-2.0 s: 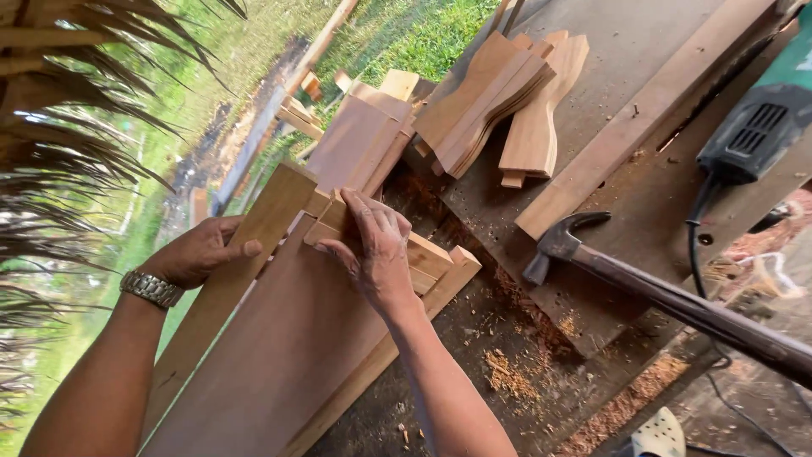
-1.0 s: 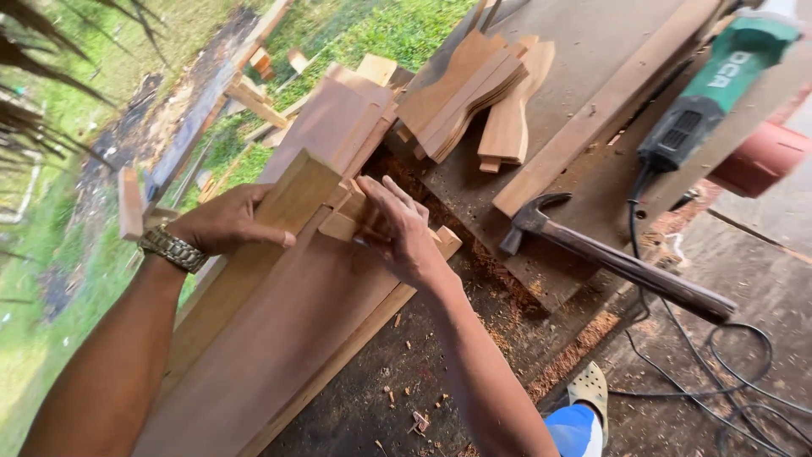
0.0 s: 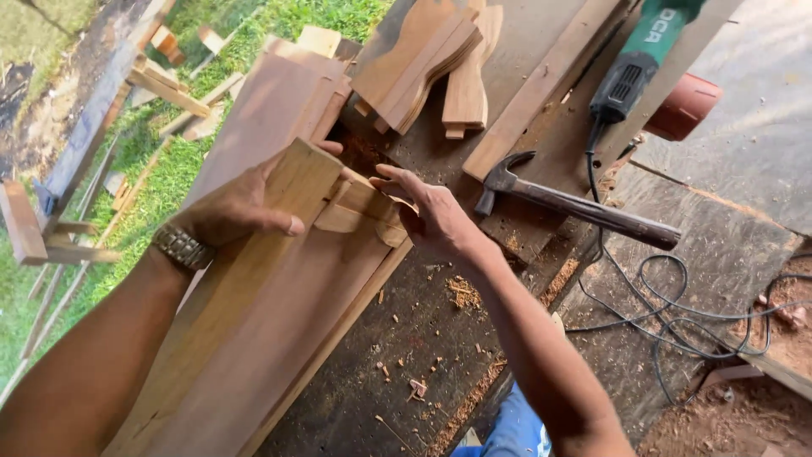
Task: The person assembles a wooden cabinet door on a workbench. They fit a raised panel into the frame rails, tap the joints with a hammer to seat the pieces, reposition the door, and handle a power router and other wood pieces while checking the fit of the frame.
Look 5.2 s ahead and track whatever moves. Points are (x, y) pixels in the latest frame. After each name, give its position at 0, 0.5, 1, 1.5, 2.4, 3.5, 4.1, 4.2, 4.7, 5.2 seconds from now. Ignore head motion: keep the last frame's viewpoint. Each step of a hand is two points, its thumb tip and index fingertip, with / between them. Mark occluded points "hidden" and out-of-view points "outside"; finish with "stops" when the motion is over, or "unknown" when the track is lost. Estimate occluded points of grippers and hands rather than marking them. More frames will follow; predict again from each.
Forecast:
wooden raised-panel cabinet door: (273, 324) (351, 322) (412, 329) (422, 335) (396, 336) (417, 347) (409, 349) (411, 352) (400, 352) (353, 366)
claw hammer with dark handle: (571, 206) (663, 223) (652, 204) (630, 227) (604, 223) (581, 235) (572, 252) (574, 253) (563, 253) (529, 229)
left hand: (306, 235)/(333, 142) (332, 259)/(362, 172) (402, 256)/(434, 166) (409, 267)/(437, 175) (351, 252)/(382, 166) (401, 274)/(431, 190) (378, 277)/(408, 197) (375, 274)/(410, 192) (362, 281)/(395, 195) (329, 294)/(364, 190)
right hand: (408, 210)/(379, 163) (627, 227)/(649, 204) (620, 222)/(653, 205) (565, 234)/(568, 171) (558, 238)/(579, 217) (560, 251)/(574, 229) (554, 278)/(565, 244) (558, 282)/(563, 237) (545, 287)/(552, 233) (529, 266)/(526, 216)

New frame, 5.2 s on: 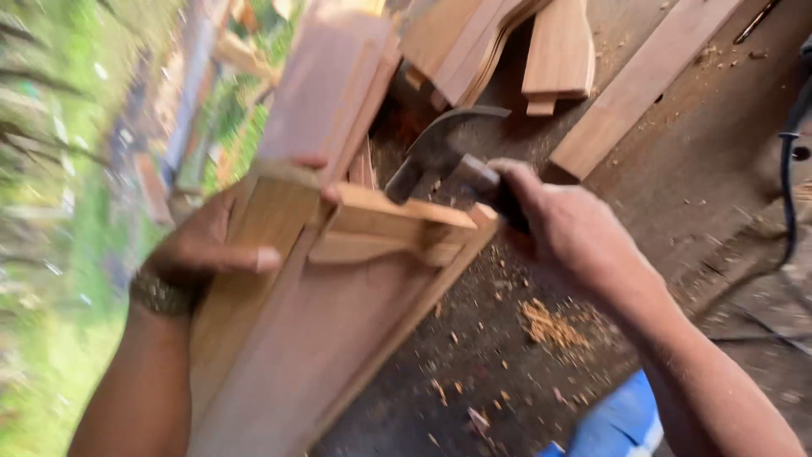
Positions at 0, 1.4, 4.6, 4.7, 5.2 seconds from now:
wooden raised-panel cabinet door: (304, 336) outside outside outside outside
claw hammer with dark handle: (495, 188) (516, 191) stops
left hand: (271, 264)/(315, 155) (596, 390)/(578, 298) outside outside outside
right hand: (502, 230)/(498, 177) (573, 224)/(592, 240) unknown

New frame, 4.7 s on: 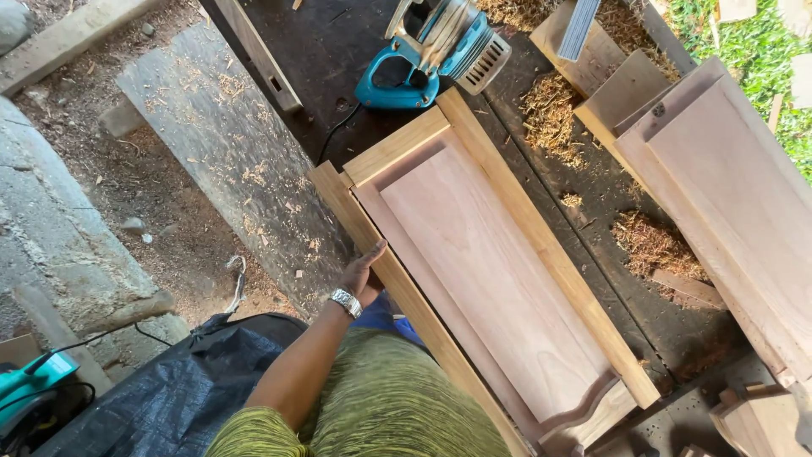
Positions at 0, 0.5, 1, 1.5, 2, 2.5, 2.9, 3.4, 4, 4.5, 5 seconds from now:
wooden raised-panel cabinet door: (482, 279) (481, 283) (485, 287) (477, 280) (473, 269) (475, 261) (488, 267) (499, 271) (500, 271) (494, 271) (487, 279)
left hand: (380, 244)/(386, 242) (384, 249)/(383, 247) (384, 248)/(384, 244) (384, 241)/(380, 238) (381, 228)/(383, 230) (393, 218)/(387, 217) (396, 223)/(385, 218) (413, 232)/(395, 225) (418, 237)/(394, 226) (416, 239)/(393, 228) (405, 242)/(395, 237)

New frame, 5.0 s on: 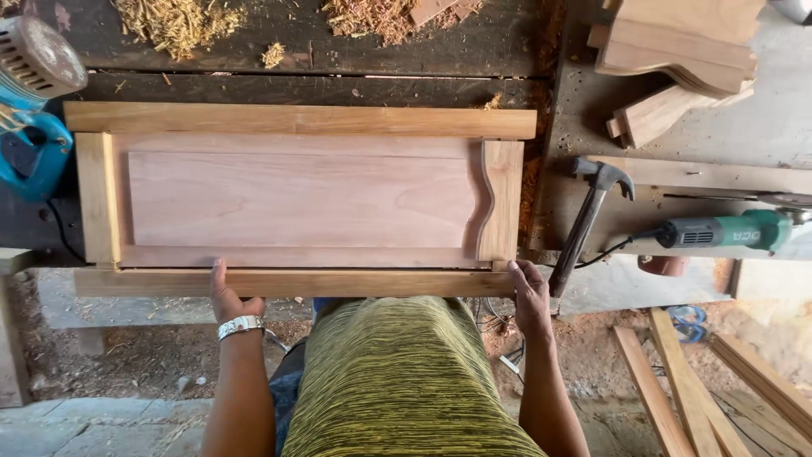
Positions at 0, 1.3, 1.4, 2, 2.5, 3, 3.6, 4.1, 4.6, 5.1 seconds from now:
wooden raised-panel cabinet door: (299, 201) (292, 194) (297, 194) (304, 185) (295, 202) (285, 182) (283, 189) (298, 187) stops
left hand: (217, 260)/(223, 257) (205, 263)/(219, 280) (206, 264)/(221, 278) unknown
right hand: (514, 263)/(507, 264) (500, 201)/(520, 198) (501, 201)/(521, 197) (510, 192)/(514, 194) (509, 196)/(512, 199) (512, 196)/(514, 195) (507, 255)/(500, 246) stops

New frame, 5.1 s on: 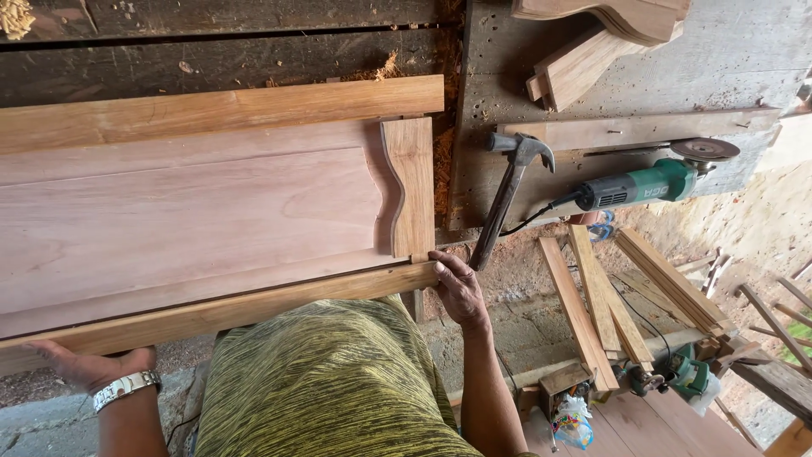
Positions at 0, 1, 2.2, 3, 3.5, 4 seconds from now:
wooden raised-panel cabinet door: (178, 222) (175, 226) (245, 231) (164, 226) (183, 222) (294, 239)
left hand: (34, 351)/(54, 349) (63, 346)/(90, 334) (76, 363)/(127, 327) (68, 337)/(107, 308) (57, 324)/(78, 316) (132, 336)/(164, 308)
right hand: (439, 266)/(431, 255) (443, 272)/(440, 258) (468, 255)/(464, 243) (451, 279)/(448, 260) (442, 288)/(444, 259) (484, 300)/(479, 284)

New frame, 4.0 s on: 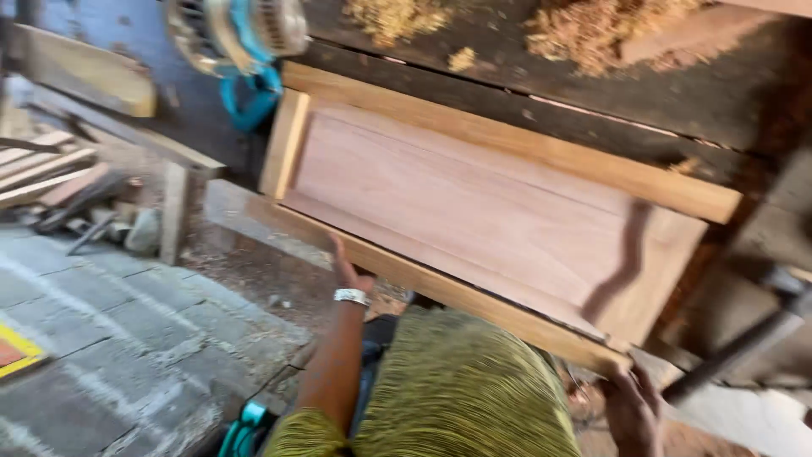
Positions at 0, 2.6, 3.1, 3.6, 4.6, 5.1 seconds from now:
wooden raised-panel cabinet door: (469, 222) (460, 196) (462, 195) (457, 196) stops
left hand: (329, 236)/(348, 229) (260, 204)/(268, 207) (255, 200)/(265, 206) (254, 204)/(263, 202) (251, 202)/(264, 201) (256, 200)/(261, 209)

